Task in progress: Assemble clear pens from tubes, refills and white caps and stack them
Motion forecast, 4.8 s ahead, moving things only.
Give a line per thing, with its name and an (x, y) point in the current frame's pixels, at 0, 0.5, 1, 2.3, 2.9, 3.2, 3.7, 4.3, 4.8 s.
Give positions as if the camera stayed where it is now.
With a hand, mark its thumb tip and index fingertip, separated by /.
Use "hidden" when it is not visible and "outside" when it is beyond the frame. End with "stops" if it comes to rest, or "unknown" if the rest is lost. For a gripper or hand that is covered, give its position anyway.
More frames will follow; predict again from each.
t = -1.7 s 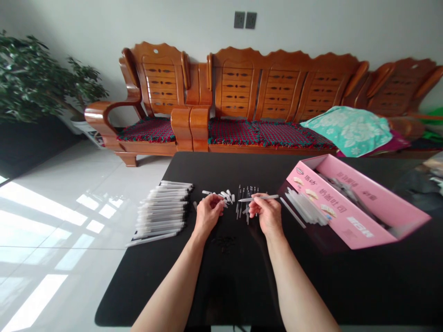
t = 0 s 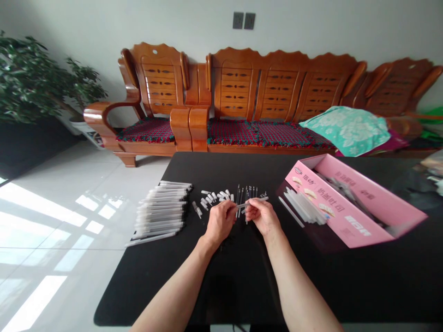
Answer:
clear pen tube: (249, 203) (214, 192) (161, 200) hidden hidden hidden hidden hidden hidden
clear pen tube: (291, 212) (291, 212) (291, 212) (269, 204) (257, 205) (257, 205) (267, 197) (275, 193) (273, 195)
left hand: (238, 208)/(240, 213) (196, 194)/(199, 193) (145, 202)/(149, 200) (228, 207)/(230, 207) (236, 210)/(235, 207) (229, 207)/(229, 209) (221, 204)/(223, 206) (226, 209)/(229, 211) (227, 209)/(230, 211)
right hand: (249, 200)/(248, 201) (256, 194)/(250, 194) (255, 195)/(250, 194) (270, 196)/(271, 203) (257, 197)/(258, 202) (257, 197)/(257, 202) (269, 192)/(268, 194) (281, 190)/(281, 192) (278, 191)/(277, 193)

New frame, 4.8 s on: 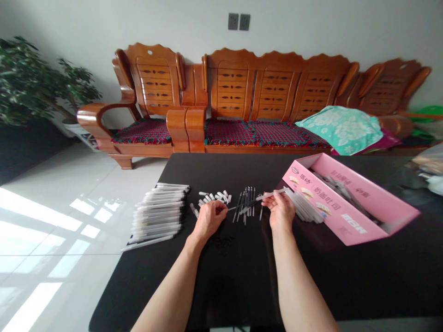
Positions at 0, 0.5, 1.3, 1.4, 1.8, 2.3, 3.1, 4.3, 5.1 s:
clear pen tube: (271, 195) (270, 194) (253, 198) (257, 198) (266, 192) (264, 192) (259, 194) (256, 194) (248, 196)
left hand: (225, 210)/(227, 212) (225, 211)/(228, 213) (231, 205)/(227, 209) (219, 201)/(218, 203) (233, 234)/(234, 232) (233, 232)/(234, 233) (230, 205)/(232, 207) (231, 207)/(230, 207) (233, 207)/(231, 208)
right hand: (275, 191)/(274, 193) (274, 191)/(274, 193) (256, 196)/(255, 188) (260, 196)/(258, 193) (262, 194)/(263, 190) (261, 195)/(261, 190) (259, 196)/(262, 184) (258, 193)/(256, 192) (248, 196)/(246, 195)

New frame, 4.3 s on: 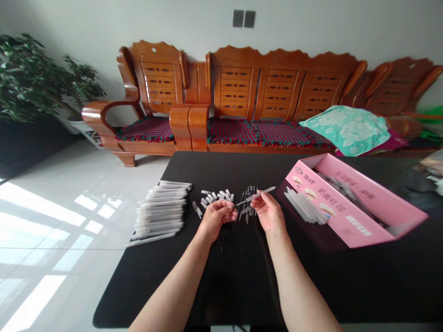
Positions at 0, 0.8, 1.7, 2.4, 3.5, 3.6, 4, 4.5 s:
clear pen tube: (260, 194) (251, 195) (252, 196) (251, 196) stops
left hand: (234, 206)/(233, 206) (236, 206)/(233, 207) (233, 199)/(235, 212) (239, 206)/(234, 209) (236, 202)/(238, 212) (241, 207)/(237, 214) (242, 209)/(237, 215) (243, 212)/(238, 218)
right hand: (261, 193)/(259, 192) (252, 195)/(249, 194) (251, 195)/(251, 197) (250, 195)/(249, 197) (250, 195)/(249, 197) (250, 195)/(249, 197) stops

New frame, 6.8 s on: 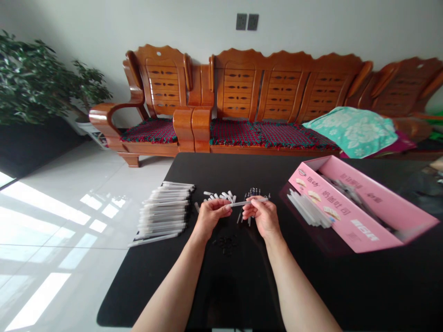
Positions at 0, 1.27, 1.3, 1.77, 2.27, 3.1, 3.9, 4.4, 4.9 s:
clear pen tube: (248, 202) (233, 203) (227, 203) (158, 221) hidden hidden hidden hidden hidden
clear pen tube: hidden hidden hidden hidden (295, 202) (278, 201) (265, 198) (277, 194) (274, 194)
left hand: (233, 206)/(231, 203) (216, 207)/(221, 206) (211, 206)/(217, 205) (149, 223)/(153, 220) (147, 223)/(148, 218) (217, 202)/(220, 198) (227, 215)/(228, 217) (228, 215)/(230, 219) (229, 216)/(232, 219)
right hand: (252, 200)/(249, 199) (256, 197)/(249, 196) (258, 197)/(251, 195) (260, 196)/(254, 194) (296, 206)/(295, 205) (278, 198)/(278, 204) (264, 198)/(265, 195) (275, 194)/(277, 192) (271, 195)/(273, 192)

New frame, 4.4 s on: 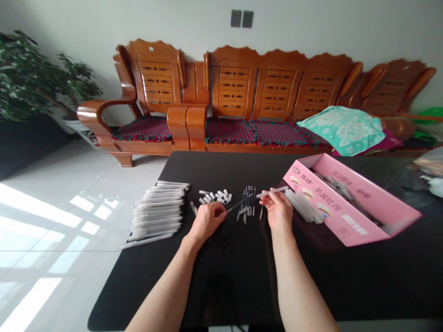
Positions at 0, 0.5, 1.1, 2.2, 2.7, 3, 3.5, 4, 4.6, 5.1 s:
clear pen tube: (272, 192) (269, 191) (268, 192) (256, 197) (262, 193) (261, 193) (259, 194) (251, 199) (247, 201) (247, 201)
white pen cap: (196, 211) (196, 211) (196, 211) hidden hidden hidden (207, 205) (223, 208) stops
left hand: (224, 213)/(225, 217) (224, 214)/(227, 217) (227, 215)/(229, 218) (196, 197)/(201, 197) (203, 211)/(204, 209) (205, 208)/(204, 202) (211, 205)/(209, 202) (229, 207)/(225, 209) (231, 207)/(226, 210) (229, 204)/(230, 209)
right hand: (270, 191)/(272, 190) (266, 193)/(268, 190) (264, 193)/(267, 191) (255, 199)/(255, 193) (260, 194)/(259, 189) (260, 194)/(258, 190) (259, 194)/(254, 190) (254, 198)/(248, 196) (251, 199)/(244, 199) (250, 199)/(244, 199)

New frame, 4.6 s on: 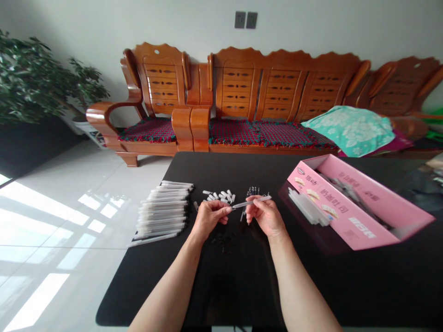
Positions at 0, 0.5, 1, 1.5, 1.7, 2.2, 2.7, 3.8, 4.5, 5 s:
clear pen tube: (251, 202) (251, 202) (250, 202) (250, 201) (251, 201) (251, 202) (246, 201) (227, 208) (252, 197) (256, 194)
left hand: (235, 208)/(230, 211) (233, 205)/(234, 210) (236, 207)/(233, 205) (233, 202)/(233, 202) (231, 200)/(234, 209) (238, 206)/(239, 214) (230, 206)/(233, 207) (212, 206)/(214, 204) (234, 232)/(237, 231) (236, 214)/(232, 213)
right hand: (255, 200)/(248, 200) (254, 200)/(248, 200) (252, 199)/(246, 200) (253, 197)/(248, 198) (254, 198)/(248, 198) (252, 198)/(247, 199) (252, 197)/(245, 197) (246, 205)/(241, 206) (252, 201)/(249, 201) (249, 201)/(247, 202)

